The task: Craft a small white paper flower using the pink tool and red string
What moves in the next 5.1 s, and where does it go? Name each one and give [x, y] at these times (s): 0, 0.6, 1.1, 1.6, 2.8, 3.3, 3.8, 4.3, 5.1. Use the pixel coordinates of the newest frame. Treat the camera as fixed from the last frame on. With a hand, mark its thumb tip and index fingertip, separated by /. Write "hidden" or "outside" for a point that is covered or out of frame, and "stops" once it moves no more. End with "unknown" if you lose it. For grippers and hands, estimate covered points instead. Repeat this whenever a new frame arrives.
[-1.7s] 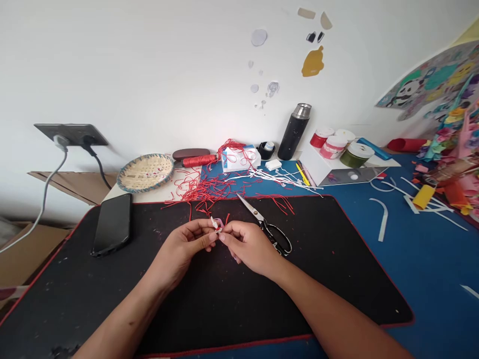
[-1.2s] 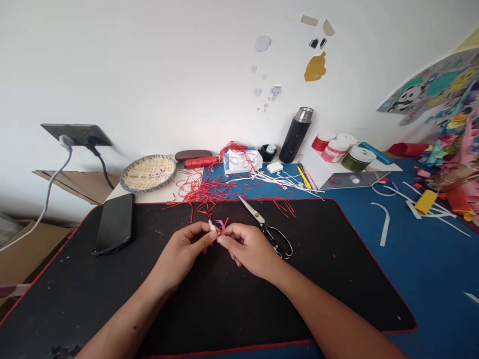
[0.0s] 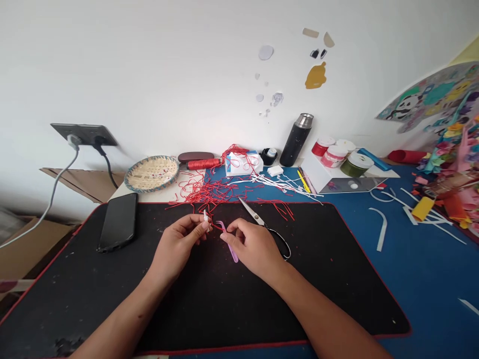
pink curved tweezers: [230, 245] [222, 230] [224, 215] [222, 226] [230, 223] [228, 223] [225, 225] [224, 227] [221, 229]
right hand: [222, 235]/[228, 235] [224, 235]/[228, 239] [219, 216]/[229, 220] [220, 224]/[220, 228] [227, 223]/[222, 225] [226, 224]/[222, 226] [226, 226]/[222, 225] [226, 227]/[223, 227] [222, 231]/[217, 235]

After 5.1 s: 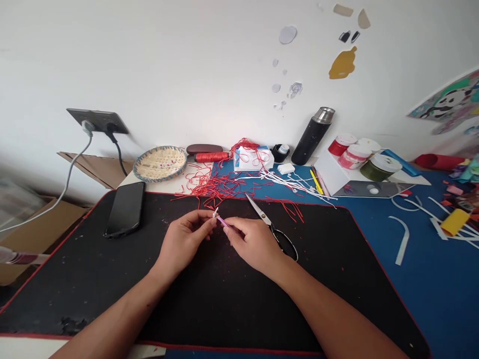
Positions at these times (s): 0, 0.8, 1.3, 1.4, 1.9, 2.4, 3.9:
right hand: [227, 228]/[221, 232] [234, 224]/[229, 224] [234, 222]/[227, 222] stops

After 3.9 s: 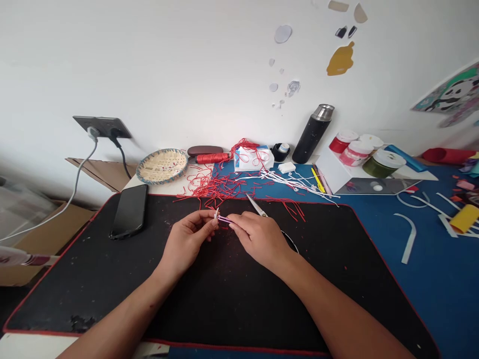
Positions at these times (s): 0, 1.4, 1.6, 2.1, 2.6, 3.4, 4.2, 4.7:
pink curved tweezers: [226, 220] [226, 228] [226, 228] [225, 224] [224, 224] [226, 223] [237, 219] [237, 219]
left hand: [222, 219]/[221, 215] [222, 231]/[223, 227] [221, 231]/[222, 226] [220, 222]/[219, 218] [220, 218]/[218, 214] [220, 220]/[220, 217] [223, 223]/[222, 219] [227, 227]/[224, 223]

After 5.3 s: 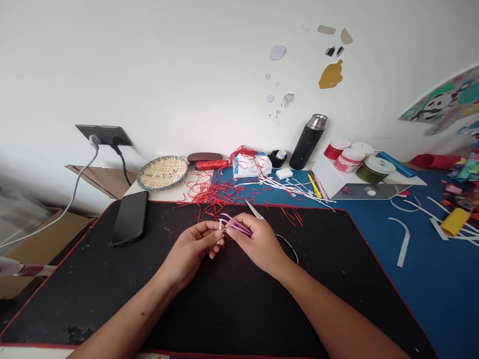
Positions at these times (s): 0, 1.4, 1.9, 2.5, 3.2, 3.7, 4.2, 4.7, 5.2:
small white paper flower: [222, 227] [223, 228] [223, 228] [222, 226] [226, 233] [226, 234] [226, 237] [223, 226] [216, 220]
left hand: [227, 233]/[225, 231] [228, 232]/[226, 229] [229, 233]/[227, 228] [228, 229]/[224, 226] [232, 238]/[225, 232] [230, 237]/[230, 236] [230, 243]/[227, 244] [227, 233]/[223, 231] [221, 226]/[218, 224]
right hand: [227, 229]/[226, 230] [230, 222]/[232, 231] [226, 230]/[228, 234] [225, 230]/[227, 233] [226, 224]/[228, 229] [227, 226]/[229, 232] [228, 228]/[231, 235] [233, 216]/[230, 219] [229, 222]/[222, 226]

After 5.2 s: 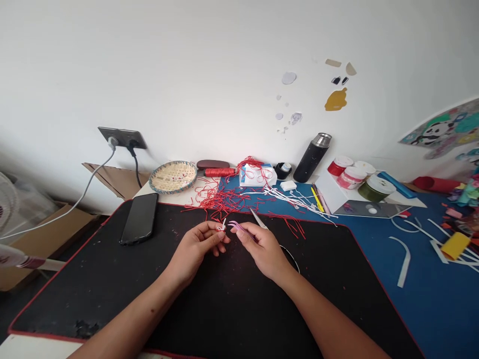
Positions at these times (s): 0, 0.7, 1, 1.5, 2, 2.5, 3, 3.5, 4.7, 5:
pink curved tweezers: [241, 228] [236, 233] [234, 234] [235, 234] [234, 236] [233, 238] [232, 235] [241, 228] [244, 233] [246, 229]
left hand: [229, 232]/[225, 230] [230, 233]/[226, 233] [231, 236]/[230, 230] [228, 235]/[230, 229] [228, 232]/[228, 226] [230, 230]/[228, 225] [230, 229]/[225, 226] [227, 230]/[224, 225] [237, 239]/[234, 236] [229, 232]/[226, 228]
right hand: [237, 229]/[229, 232] [234, 232]/[227, 241] [236, 235]/[228, 238] [235, 236]/[229, 237] [231, 237]/[230, 251] [229, 237]/[228, 250] [229, 238]/[228, 252] [234, 229]/[233, 238] [233, 234]/[234, 239] [237, 227]/[234, 230]

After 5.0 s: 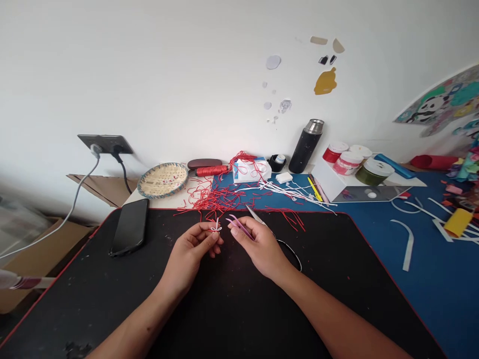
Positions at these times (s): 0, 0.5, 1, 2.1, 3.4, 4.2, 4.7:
pink curved tweezers: [241, 227] [229, 233] [230, 233] [228, 237] [226, 247] [229, 251] [235, 250]
small white paper flower: [216, 227] [215, 227] [216, 227] [217, 232] [216, 244] [220, 248] [222, 244]
left hand: [222, 233]/[220, 228] [220, 231]/[219, 227] [221, 233]/[220, 228] [223, 237]/[224, 236] [220, 254]/[223, 255] [224, 259]/[228, 259] [226, 251]/[227, 251]
right hand: [231, 227]/[229, 230] [229, 235]/[223, 244] [229, 235]/[227, 245] [229, 239]/[225, 245] [230, 245]/[234, 250] [241, 250]/[237, 253] [240, 254]/[244, 254]

